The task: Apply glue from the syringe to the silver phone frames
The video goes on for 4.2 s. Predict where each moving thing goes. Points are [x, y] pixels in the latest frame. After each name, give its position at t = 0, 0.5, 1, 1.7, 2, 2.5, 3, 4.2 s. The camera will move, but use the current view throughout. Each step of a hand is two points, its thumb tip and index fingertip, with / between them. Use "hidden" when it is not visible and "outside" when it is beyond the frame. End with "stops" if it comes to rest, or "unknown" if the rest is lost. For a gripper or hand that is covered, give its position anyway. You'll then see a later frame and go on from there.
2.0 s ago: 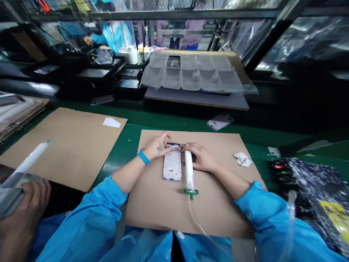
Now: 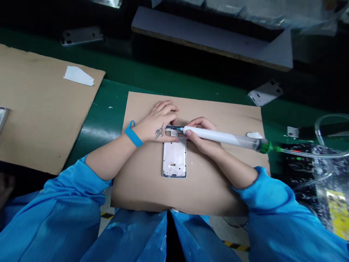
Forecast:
silver phone frame: [174, 151] [174, 150] [174, 150] [173, 150] [173, 150] [178, 149] stops

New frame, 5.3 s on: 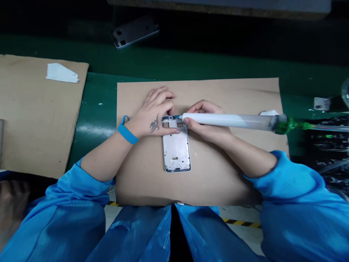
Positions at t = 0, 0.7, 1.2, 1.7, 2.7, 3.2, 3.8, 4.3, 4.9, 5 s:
white glue syringe with green cap and tube: [232, 121] [217, 103] [196, 75] [173, 68] [184, 70] [188, 109] [181, 119] [191, 121] [192, 120] [202, 119]
silver phone frame: [176, 144] [185, 95] [341, 45] stops
silver phone frame: [135, 31] [135, 31] [135, 31] [142, 40] [173, 61] [176, 93] [174, 104] [169, 122] [167, 130] [161, 126]
left hand: [178, 134]/[169, 116] [157, 105]/[154, 90] [161, 108]/[159, 90] [164, 110]/[162, 94] [161, 105]/[161, 89] [158, 92]/[153, 76] [165, 109]/[159, 80] [169, 116]/[164, 102] [174, 132]/[167, 94] [168, 130]/[170, 90]
right hand: [178, 119]/[189, 115] [198, 87]/[203, 74] [182, 64]/[182, 51] [158, 59]/[159, 43] [180, 77]/[180, 45] [180, 104]/[188, 76] [174, 118]/[177, 92] [184, 119]/[183, 96] [184, 119]/[187, 96] [188, 115]/[194, 93]

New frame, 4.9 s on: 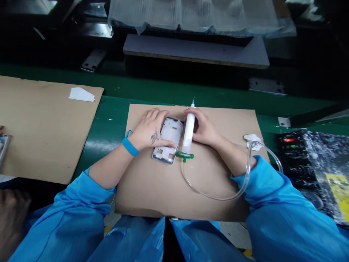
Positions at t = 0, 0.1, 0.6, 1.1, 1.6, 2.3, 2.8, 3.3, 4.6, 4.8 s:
white glue syringe with green cap and tube: [188, 133] [196, 132] [210, 134] [225, 123] [212, 137] [210, 135] [211, 135] [212, 134] [217, 133] [218, 133]
silver phone frame: [168, 140] [163, 136] [161, 130] [168, 152] [174, 150] stops
left hand: [173, 143]/[168, 113] [168, 141]/[169, 110] [163, 123]/[152, 106] [166, 141]/[165, 129] [173, 141]/[166, 130] [170, 141]/[167, 129] stops
right hand: [182, 132]/[183, 114] [185, 129]/[188, 112] [188, 129]/[186, 115] [192, 117]/[191, 113] [176, 133]/[180, 128] [172, 135]/[178, 129] [172, 135]/[178, 129] [173, 136]/[179, 130] [175, 135]/[182, 130] [174, 135]/[182, 130]

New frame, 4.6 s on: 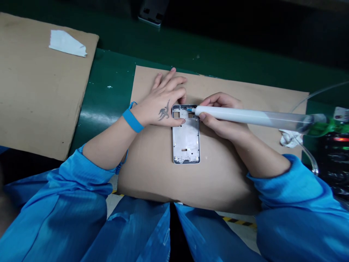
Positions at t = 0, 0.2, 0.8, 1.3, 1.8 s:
white glue syringe with green cap and tube: [256, 119] [256, 118] [250, 115] [242, 117] [241, 114]

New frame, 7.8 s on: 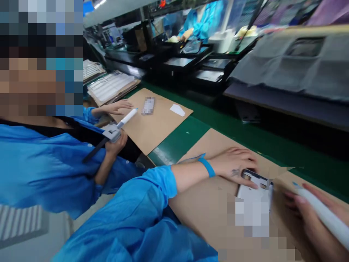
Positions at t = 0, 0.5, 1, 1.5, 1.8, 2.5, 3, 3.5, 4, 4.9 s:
white glue syringe with green cap and tube: hidden hidden [343, 224] outside outside outside outside outside outside outside
left hand: [252, 186]/[253, 173] [253, 189]/[256, 177] [258, 189]/[256, 172] [262, 189]/[262, 173] [260, 189]/[262, 175] [261, 187]/[268, 178] [260, 190]/[274, 181] [261, 188]/[275, 182] [263, 188]/[270, 181] [260, 189]/[267, 181]

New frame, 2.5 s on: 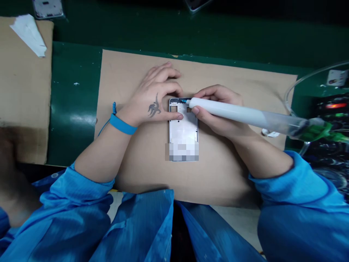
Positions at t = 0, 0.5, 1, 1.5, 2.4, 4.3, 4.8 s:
white glue syringe with green cap and tube: [254, 118] [253, 117] [258, 116] [258, 114] [250, 111] [238, 124] [212, 47]
silver phone frame: [184, 130] [183, 130] [184, 130] [184, 130] [184, 128] [191, 117] outside
left hand: [182, 118]/[185, 101] [182, 122]/[190, 101] [182, 120]/[191, 101] [184, 118]/[187, 103] [182, 121]/[185, 106] [169, 82]/[174, 77] [166, 87]/[175, 80]
right hand: [189, 109]/[193, 101] [189, 110]/[194, 104] [189, 110]/[195, 104] [188, 111]/[197, 104] [193, 108]/[202, 103] [205, 107]/[206, 83] [208, 1]/outside

